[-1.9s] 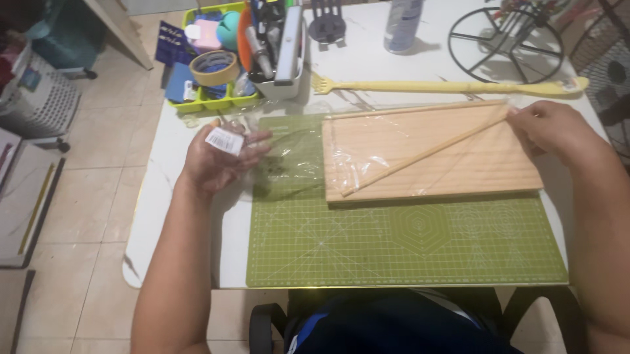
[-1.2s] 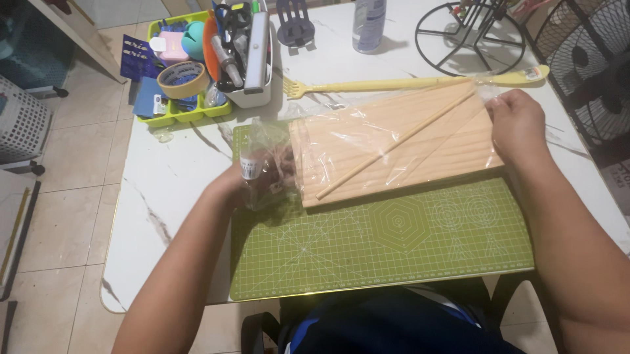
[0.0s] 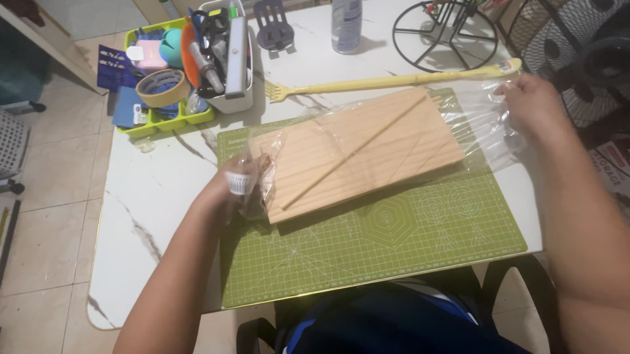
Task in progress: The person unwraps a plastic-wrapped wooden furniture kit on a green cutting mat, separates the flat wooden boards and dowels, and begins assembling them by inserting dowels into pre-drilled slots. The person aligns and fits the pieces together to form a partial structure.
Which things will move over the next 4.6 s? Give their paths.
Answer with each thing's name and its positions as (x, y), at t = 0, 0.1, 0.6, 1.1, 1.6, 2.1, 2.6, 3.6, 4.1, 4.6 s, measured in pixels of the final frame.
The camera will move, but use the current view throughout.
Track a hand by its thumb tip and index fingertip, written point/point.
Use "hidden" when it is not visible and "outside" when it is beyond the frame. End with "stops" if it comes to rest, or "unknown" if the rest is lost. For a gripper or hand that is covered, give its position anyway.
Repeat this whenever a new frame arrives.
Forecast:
clear plastic bag: (379, 148) (382, 146) (377, 148) (378, 146) (381, 146) (375, 147) (367, 147) (369, 137) (443, 121) (472, 120)
grooved rectangular wooden board: (356, 154) (357, 153) (365, 150) (369, 147) (360, 145) (361, 148) (355, 150) (369, 137) (385, 137) (384, 143)
single wooden dowel: (354, 152) (352, 148) (365, 149) (367, 148) (361, 143) (361, 148) (357, 149) (371, 137) (371, 146) (372, 154)
left hand: (266, 156)/(267, 168) (265, 157)/(267, 169) (267, 151)/(275, 157) (186, 149)/(222, 155) (234, 172)/(243, 170) (228, 176)/(237, 186) (205, 181)/(192, 180) (309, 216)/(304, 179) (283, 196)/(281, 163) (294, 198)/(294, 167)
right hand: (505, 87)/(497, 94) (514, 84)/(505, 91) (504, 100)/(495, 109) (507, 112)/(525, 83) (421, 155)/(425, 150) (372, 181)/(383, 184) (383, 198)/(383, 161) (352, 218)/(338, 168) (346, 178)/(335, 167) (353, 183)/(336, 174)

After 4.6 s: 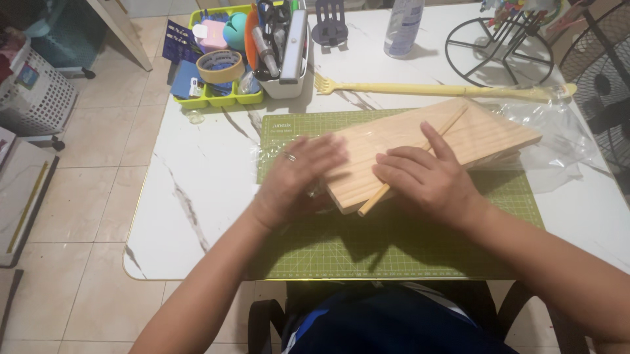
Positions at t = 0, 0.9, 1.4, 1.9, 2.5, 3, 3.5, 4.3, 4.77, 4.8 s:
clear plastic bag: (527, 138) (539, 133) (432, 162) (432, 197) (399, 212) stops
grooved rectangular wooden board: (428, 148) (382, 143) (295, 160) (279, 118) (312, 119) (305, 128) (315, 146) (317, 145) (320, 155) (320, 155)
single wooden dowel: (413, 157) (378, 136) (286, 134) (209, 94) (276, 82) (267, 82) (310, 112) (323, 123) (323, 131) (323, 131)
stepped notched wooden panel: hidden (352, 187) (354, 181) (407, 185) (403, 193) (403, 193) (403, 193) (403, 193) (421, 189) (420, 189)
stepped notched wooden panel: hidden (424, 177) (432, 160) (494, 186) (480, 204) stops
left hand: (334, 184)/(344, 153) (317, 177)/(324, 168) (201, 191)/(167, 171) (178, 111)/(161, 95) (220, 103)/(207, 92) (188, 103)/(186, 103) (236, 134)/(231, 133) (271, 151)/(269, 145) (378, 235)/(384, 213) (387, 245)/(393, 216)
right hand: (395, 180)/(380, 168) (462, 176)/(478, 106) (470, 166)/(463, 141) (526, 191)/(520, 169) (451, 120)/(446, 95) (389, 84)/(376, 89) (379, 103)/(379, 106) (428, 103)/(419, 95) (551, 174)/(551, 153) (541, 181)/(542, 158)

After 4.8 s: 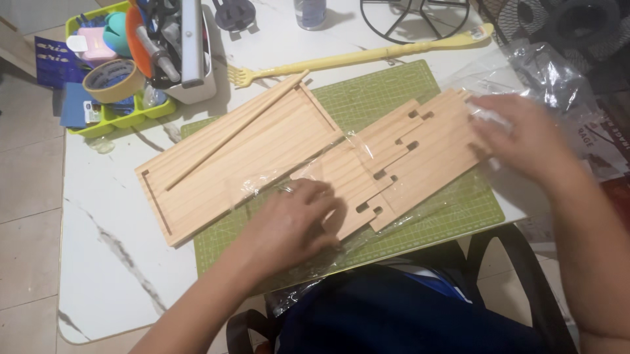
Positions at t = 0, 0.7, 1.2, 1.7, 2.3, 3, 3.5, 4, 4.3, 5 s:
clear plastic bag: (423, 172) (422, 172) (421, 162) (415, 164) (403, 164) (376, 160) (383, 162) (412, 146) (406, 146) (405, 143)
stepped notched wooden panel: (356, 167) (356, 160) (353, 168) (346, 162) (295, 147) (257, 153) (263, 150) (255, 149) stops
stepped notched wooden panel: (435, 155) (427, 152) (428, 152) (424, 153) (426, 146) (426, 146) (426, 146) (445, 135) (446, 137) (447, 130)
bunch of wooden dowels: hidden hidden (364, 177) (364, 177) (364, 177) (364, 177) (364, 177) (390, 155) (392, 152) (394, 142)
left hand: (337, 233)/(337, 201) (343, 206)/(345, 177) (317, 193)/(313, 179) (305, 174)/(288, 154) (201, 116)/(205, 116) (185, 142)/(185, 145) (201, 133)/(183, 130) (370, 197)/(364, 174) (372, 199)/(361, 172) (357, 197)/(349, 177)
right hand: (476, 126)/(473, 101) (471, 138)/(467, 116) (475, 133)/(471, 113) (461, 140)/(459, 111) (329, 246)/(325, 229) (334, 241)/(328, 229) (343, 249)/(330, 230) (411, 182)/(409, 162) (407, 183)/(405, 160) (416, 173)/(423, 145)

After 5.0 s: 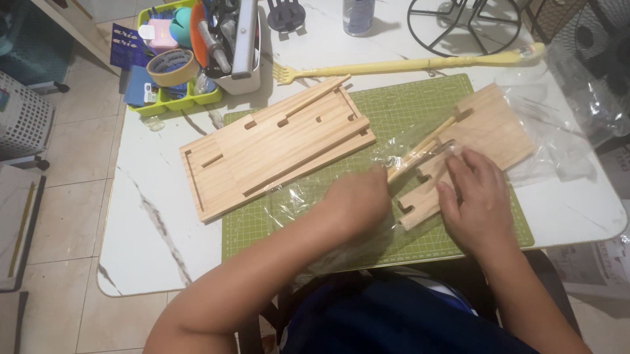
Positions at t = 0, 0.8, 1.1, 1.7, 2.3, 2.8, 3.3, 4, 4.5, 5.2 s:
clear plastic bag: (433, 152) (434, 162) (426, 163) (406, 167) (405, 160) (407, 170) (424, 163) (442, 121) outside (529, 106)
stepped notched wooden panel: (477, 143) (479, 150) (479, 150) (479, 150) (479, 150) (479, 150) (496, 154) (429, 128) (416, 81) (407, 84)
bunch of wooden dowels: (421, 150) (419, 144) (358, 143) (248, 82) (285, 87) stops
left hand: (378, 200)/(373, 180) (386, 186)/(396, 148) (283, 185)/(303, 162) (177, 152)/(188, 123) (245, 107)/(256, 93) (312, 129)/(306, 125) (433, 217)/(419, 181) (360, 192)/(341, 153) (312, 158)/(302, 121) (344, 158)/(322, 126)
right hand: (441, 184)/(450, 157) (348, 243)/(339, 226) (374, 206)/(359, 188) (370, 204)/(357, 186) (371, 202)/(358, 185) (459, 171)/(454, 165) (547, 140)/(556, 132) (592, 103)/(588, 106) outside (561, 123)/(567, 122)

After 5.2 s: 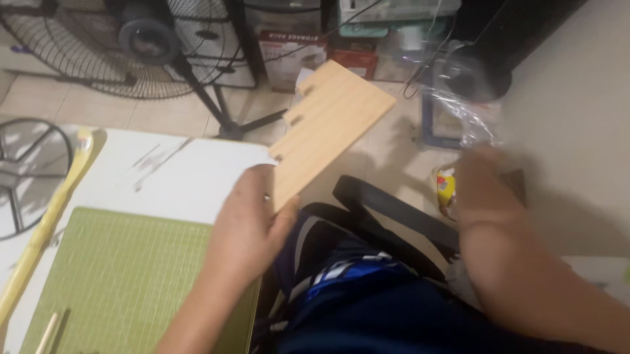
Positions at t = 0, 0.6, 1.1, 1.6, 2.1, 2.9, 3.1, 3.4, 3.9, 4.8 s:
clear plastic bag: (463, 103) (466, 226) hidden hidden hidden hidden hidden hidden hidden hidden
stepped notched wooden panel: (205, 216) (205, 216) (205, 216) (205, 216) (205, 216) (205, 216) (209, 208) (206, 211) (206, 213) (248, 169)
stepped notched wooden panel: (325, 128) (355, 130) (347, 160) (325, 173) (366, 154) (414, 137) (414, 138) (405, 136) (371, 127) (414, 124)
left hand: (295, 200)/(267, 173) (311, 204)/(289, 169) (266, 222)/(261, 180) (233, 194)/(221, 181) (218, 193)/(206, 176) (187, 201)/(175, 195) (230, 225)/(178, 183) (241, 222)/(191, 189) (241, 211)/(183, 183) (242, 193)/(243, 192)
right hand: (497, 110)/(502, 108) (494, 81)/(495, 61) (403, 132)/(389, 109) (386, 169)/(383, 153) (411, 152)/(406, 139) (446, 155)/(447, 129) (449, 157)/(458, 136) (442, 152)/(463, 126) (365, 165)/(374, 112) (385, 139)/(399, 89)

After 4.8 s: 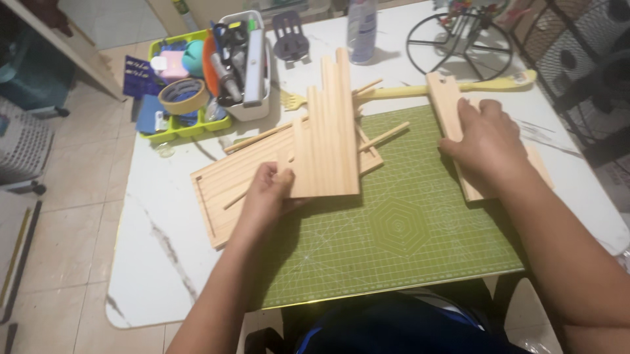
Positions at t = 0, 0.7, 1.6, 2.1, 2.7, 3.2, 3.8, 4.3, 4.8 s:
stepped notched wooden panel: (327, 143) (425, 133) (478, 136) (516, 122) (477, 209) (475, 170) (506, 171) (555, 165) (539, 166)
stepped notched wooden panel: (472, 138) (495, 151) (513, 169) (513, 169) (513, 169) (513, 169) (488, 184) (539, 173) (525, 170)
left hand: (290, 170)/(290, 170) (362, 169)/(366, 164) (399, 187)/(423, 181) (388, 199)/(385, 186) (360, 170)/(345, 128) (455, 211)/(432, 154) (502, 237)/(468, 165) (547, 237)/(537, 164) (532, 237)/(522, 169)
right hand: (441, 146)/(464, 101) (462, 156)/(479, 116) (456, 136)/(416, 150) (541, 117)/(522, 121) (485, 186)/(473, 163) (490, 149)/(486, 138) (524, 162)/(520, 160) (579, 158)/(577, 158) (560, 155)/(561, 154)

